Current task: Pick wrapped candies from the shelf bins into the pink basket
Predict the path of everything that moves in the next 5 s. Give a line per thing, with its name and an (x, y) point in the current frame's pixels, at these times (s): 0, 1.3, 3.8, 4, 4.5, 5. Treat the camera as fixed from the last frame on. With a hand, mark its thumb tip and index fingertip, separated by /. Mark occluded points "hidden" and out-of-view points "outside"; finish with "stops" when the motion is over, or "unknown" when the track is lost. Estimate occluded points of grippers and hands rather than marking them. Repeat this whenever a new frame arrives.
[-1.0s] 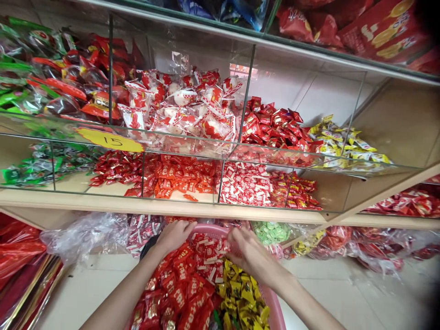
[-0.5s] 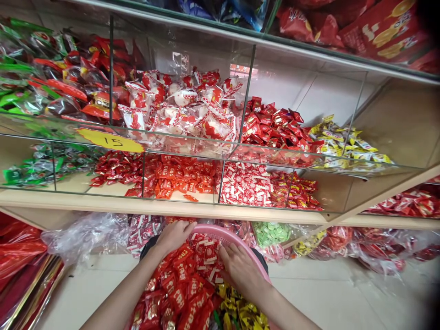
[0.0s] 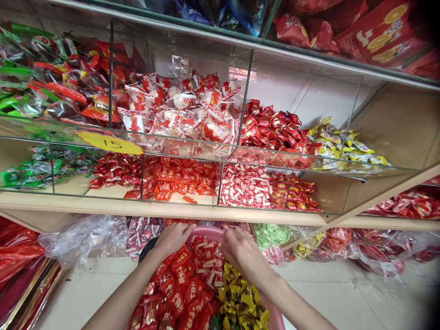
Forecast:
right hand: (226, 246)/(226, 245) (232, 192)/(228, 189) unknown

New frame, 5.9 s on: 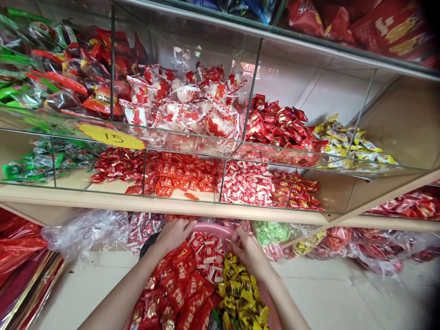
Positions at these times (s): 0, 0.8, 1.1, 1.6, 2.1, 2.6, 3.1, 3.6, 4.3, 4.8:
pink plastic basket: (203, 287) (206, 274) (207, 277) (206, 278) (204, 280) (202, 281) (203, 284) stops
small red-and-white wrapped candy: hidden hidden (244, 185) (251, 183) (233, 218) (236, 236) hidden hidden hidden hidden
right hand: (234, 243)/(234, 243) (246, 192)/(246, 191) (247, 191)/(245, 189) (251, 189)/(250, 187) (247, 221)/(248, 221) (239, 244)/(240, 242) (241, 245)/(242, 243) (237, 240)/(235, 235) (231, 199)/(237, 196) (243, 194)/(241, 198)

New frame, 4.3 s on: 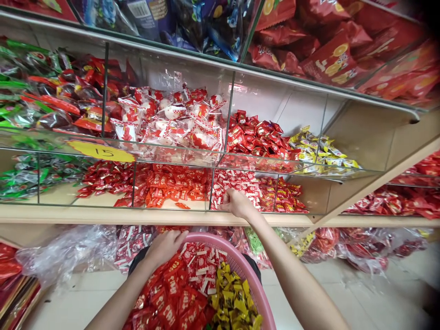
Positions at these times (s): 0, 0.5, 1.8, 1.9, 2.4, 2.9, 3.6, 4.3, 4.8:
small red-and-white wrapped candy: hidden hidden hidden hidden hidden (230, 190) (212, 235) hidden hidden
right hand: (221, 207)/(226, 203) (232, 201)/(230, 205) (224, 252)/(225, 264) (222, 253)/(223, 266) (228, 197)/(230, 199) (227, 191)/(231, 190) (217, 242)/(219, 240) (217, 235)/(219, 235) (220, 201)/(220, 202)

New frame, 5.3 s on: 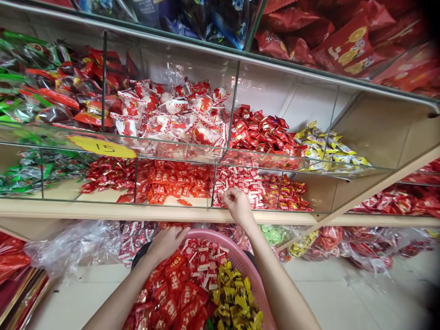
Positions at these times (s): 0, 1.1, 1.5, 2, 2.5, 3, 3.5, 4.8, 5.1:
small red-and-white wrapped candy: (229, 196) (207, 280) hidden hidden hidden hidden hidden hidden hidden
small red-and-white wrapped candy: hidden hidden hidden hidden (232, 195) (214, 250) hidden hidden hidden
right hand: (224, 195)/(224, 201) (216, 275)/(215, 281) (220, 221)/(220, 227) (217, 200)/(218, 197) (226, 197)/(228, 193) (213, 255)/(210, 256) (207, 267)/(205, 267) (231, 197)/(230, 195) (232, 198)/(230, 196)

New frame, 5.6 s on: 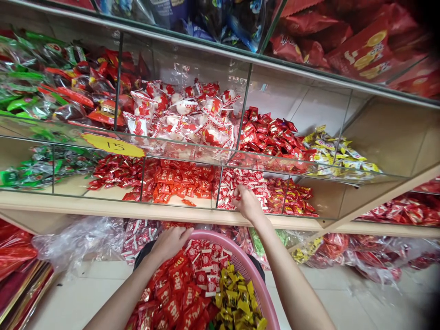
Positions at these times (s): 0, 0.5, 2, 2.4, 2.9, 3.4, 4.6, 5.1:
small red-and-white wrapped candy: (236, 193) (204, 243) hidden hidden hidden hidden hidden hidden
right hand: (237, 200)/(235, 196) (213, 248)/(210, 245) (223, 251)/(213, 247) (222, 250)/(211, 247) (212, 242)/(205, 238) (212, 252)/(205, 247) (209, 241)/(208, 246) (217, 238)/(214, 244)

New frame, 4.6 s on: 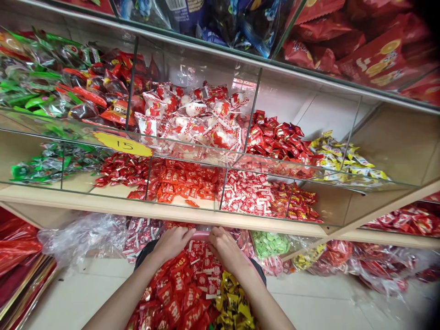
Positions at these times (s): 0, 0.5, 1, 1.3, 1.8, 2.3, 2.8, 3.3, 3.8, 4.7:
pink plastic basket: (203, 293) (202, 293) (202, 291) (202, 289) (203, 285) (203, 284) (203, 284) (203, 289) (204, 294) (202, 297)
small red-and-white wrapped candy: hidden hidden hidden hidden hidden hidden hidden (229, 201) (239, 212) (213, 245)
right hand: (212, 243)/(210, 248) (220, 240)/(216, 246) (218, 249)/(215, 253) (232, 210)/(230, 209) (238, 206)/(234, 202) (238, 206)/(235, 204) (229, 210)/(231, 207) (228, 211)/(228, 206) (235, 217)/(238, 213) (214, 251)/(213, 244)

